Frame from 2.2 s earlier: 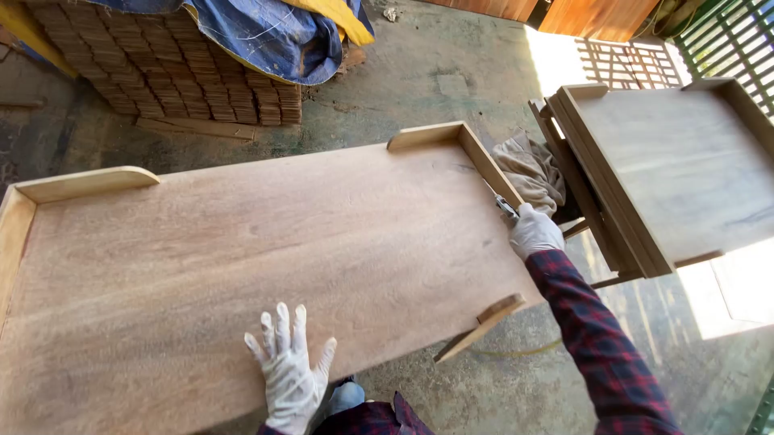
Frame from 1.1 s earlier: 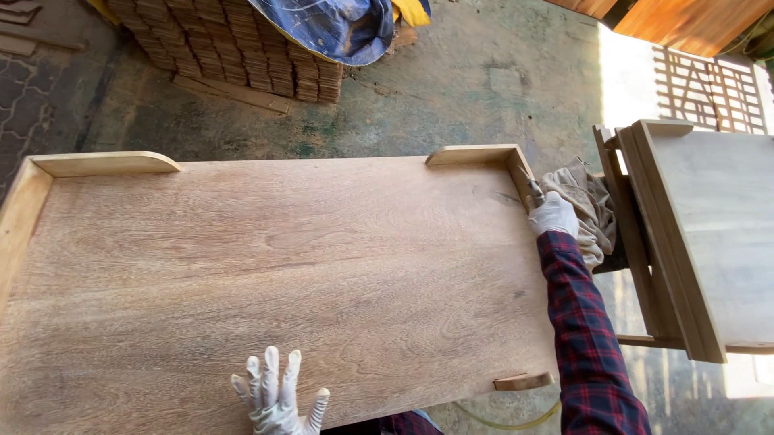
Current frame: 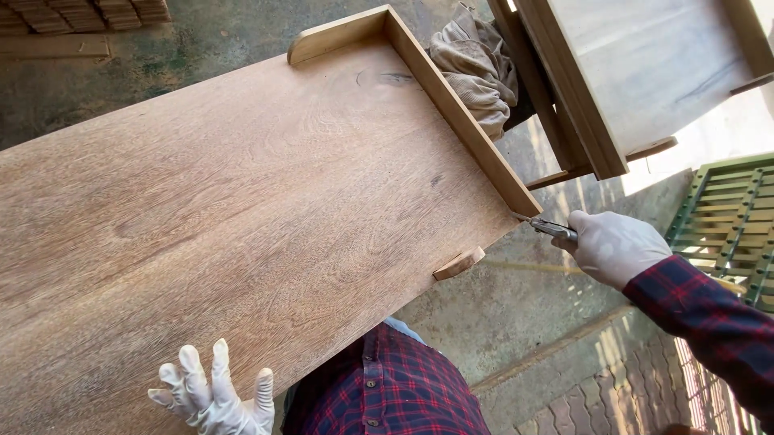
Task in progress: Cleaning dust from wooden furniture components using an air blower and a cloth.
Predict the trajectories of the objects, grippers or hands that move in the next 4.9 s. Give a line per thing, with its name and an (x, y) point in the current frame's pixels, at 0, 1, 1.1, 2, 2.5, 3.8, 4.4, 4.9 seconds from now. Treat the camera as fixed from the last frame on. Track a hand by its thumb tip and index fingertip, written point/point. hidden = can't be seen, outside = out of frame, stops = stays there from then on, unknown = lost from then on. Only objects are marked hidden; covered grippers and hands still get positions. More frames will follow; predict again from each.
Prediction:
metal air blow gun with yellow hose: (553, 228) (356, 99) (338, 113) (444, 193) (432, 366) (336, 349) (346, 315) (317, 347)
left hand: (269, 373)/(222, 346) (284, 356)/(237, 326) (290, 357)/(241, 325) (260, 398)/(193, 403) (243, 352)/(188, 335) (282, 339)/(240, 305) (269, 347)/(215, 318) outside
right hand: (562, 238)/(582, 235) (350, 118)/(370, 117) (326, 135)/(348, 139) (435, 208)/(458, 203) (422, 374)/(424, 363) (317, 351)/(313, 360) (334, 325)/(326, 325) (298, 367)/(304, 357)

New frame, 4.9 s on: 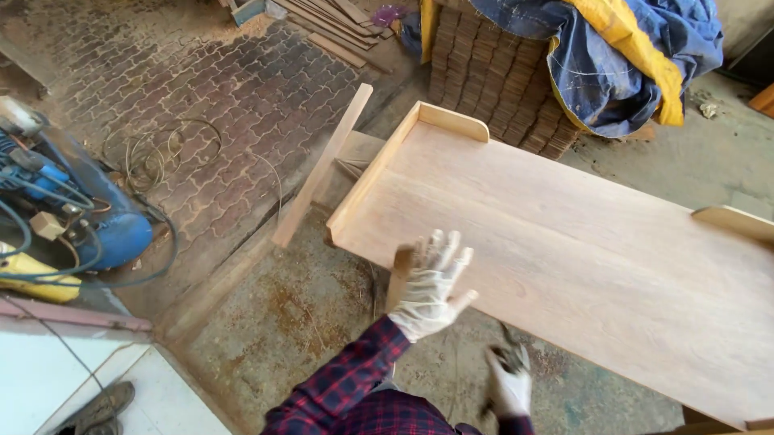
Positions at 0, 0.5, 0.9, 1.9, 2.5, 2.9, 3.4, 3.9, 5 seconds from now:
metal air blow gun with yellow hose: (514, 355) (571, 386) (485, 223) (494, 203) (490, 194) (478, 209) (567, 282) (647, 341) (713, 285)
left hand: (472, 297)/(463, 246) (359, 214)/(330, 188) (355, 210)/(331, 192) (332, 204)/(326, 194) (397, 248)/(392, 226) (354, 212)/(345, 195) (350, 221)/(342, 196) (390, 232)/(379, 202) (640, 372)/(635, 335)
right hand: (489, 359)/(496, 356) (516, 364)/(533, 368) (465, 239)/(481, 247) (472, 217)/(485, 225) (477, 198)/(489, 208) (458, 217)/(469, 220) (547, 292)/(565, 306) (625, 348)/(634, 351) (689, 289)/(703, 297)

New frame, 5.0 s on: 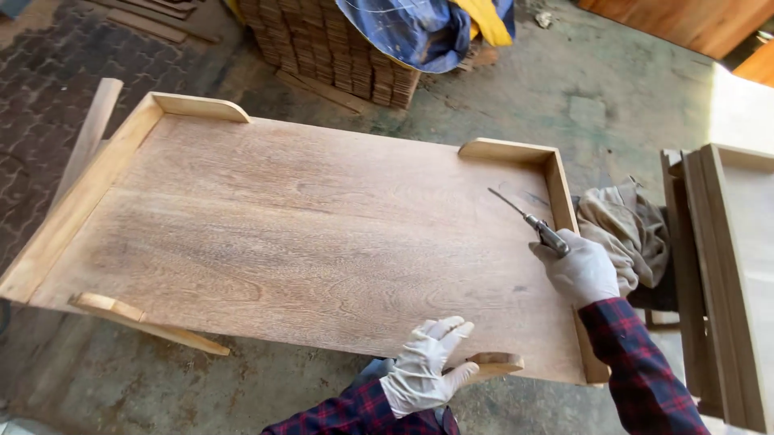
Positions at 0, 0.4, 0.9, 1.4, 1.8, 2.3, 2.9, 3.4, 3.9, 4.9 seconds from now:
metal air blow gun with yellow hose: (550, 238) (537, 259) (623, 352) (571, 411) (531, 413) (462, 391) (317, 371) (344, 412) outside (763, 353)
left hand: (473, 368)/(468, 324) (457, 347)/(447, 324) (483, 419)/(469, 391) outside/(430, 414) outside/(410, 430) outside outside outside outside (613, 350)/(592, 339)
right hand: (527, 249)/(543, 253) (527, 276)/(539, 273) (610, 370)/(627, 370) (552, 419)/(566, 419) (530, 424)/(532, 419) (455, 407)/(461, 392) (315, 381)/(326, 368) (338, 424)/(344, 421) outside (732, 359)/(731, 363)

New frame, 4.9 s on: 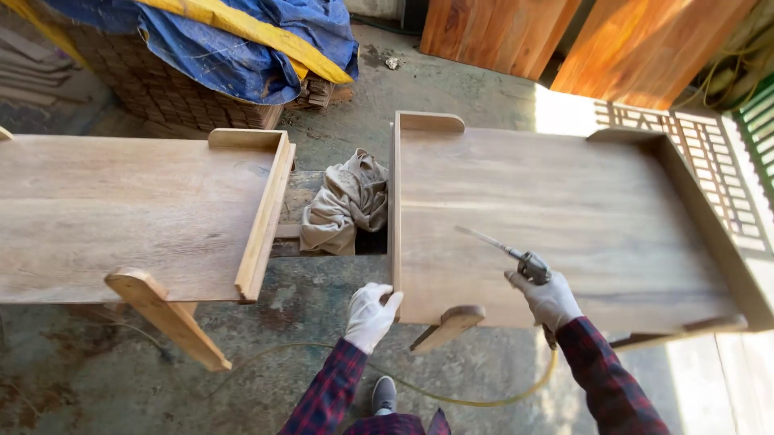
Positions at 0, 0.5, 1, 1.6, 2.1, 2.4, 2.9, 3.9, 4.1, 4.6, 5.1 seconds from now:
metal air blow gun with yellow hose: (531, 267) (487, 175) (476, 164) (478, 166) (543, 185) (562, 204) (539, 189) (518, 199) (524, 202) (538, 196) (480, 164)
crumpled beige cloth: (346, 203) (346, 203) (346, 203) (346, 203) (346, 203) (346, 203) (346, 203) (388, 158) (412, 148) (357, 144) (346, 196)
left hand: (402, 294)/(393, 291) (400, 300)/(390, 295) (397, 290)/(379, 278) (389, 288)/(380, 284) (433, 153)/(404, 163) (443, 124)/(414, 135) (381, 147)/(355, 133) (455, 131)/(453, 127) (464, 144)/(462, 146) (348, 148)/(343, 144) (351, 219)/(337, 198)
right hand: (504, 278)/(515, 285) (472, 184)/(474, 196) (467, 166)/(467, 179) (471, 166)/(469, 178) (527, 186)/(524, 196) (545, 203)/(538, 213) (524, 189)/(519, 200) (508, 200)/(505, 211) (510, 204)/(506, 215) (519, 195)/(514, 204) (467, 166)/(466, 178)

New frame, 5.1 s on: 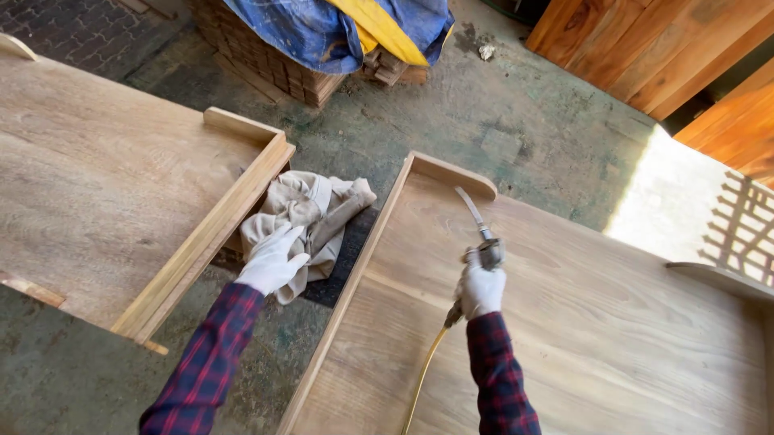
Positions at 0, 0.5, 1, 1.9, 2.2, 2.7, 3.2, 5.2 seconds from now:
metal air blow gun with yellow hose: (489, 251) (497, 307) outside outside outside outside (743, 358) (757, 352)
left hand: (302, 259)/(298, 227) (301, 420)/(295, 390) (286, 427)/(285, 407) outside/(366, 398) (377, 412)/(359, 370) (345, 397)/(327, 362) (348, 397)/(329, 363) (351, 421)/(335, 387)
right hand: (470, 248)/(463, 262) (471, 308)/(466, 325) outside outside outside (753, 402)/(764, 414) (719, 360)/(727, 367) (743, 359)/(756, 373)

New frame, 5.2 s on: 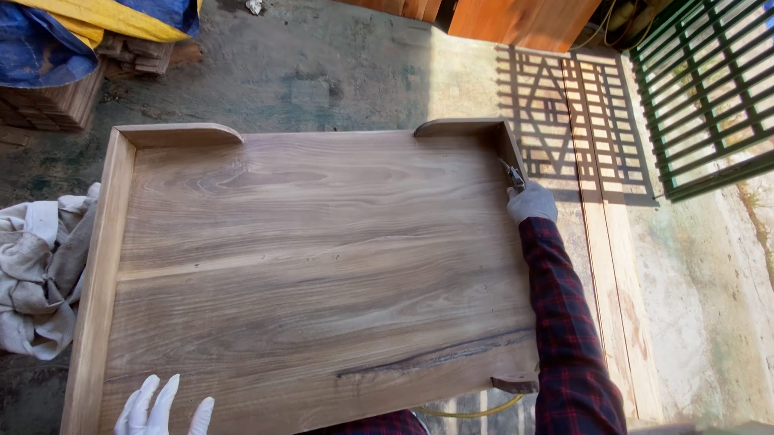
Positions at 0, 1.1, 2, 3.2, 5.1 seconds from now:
metal air blow gun with yellow hose: (515, 178) (570, 407) outside (376, 421) (431, 392)
left hand: (207, 412)/(174, 391) (207, 385)/(172, 362) (209, 394)/(175, 369) (209, 378)/(180, 356) (34, 395)/(2, 354)
right hand: (508, 188)/(522, 194) (551, 414)/(565, 428) outside outside/(362, 428) (398, 389)/(401, 399)

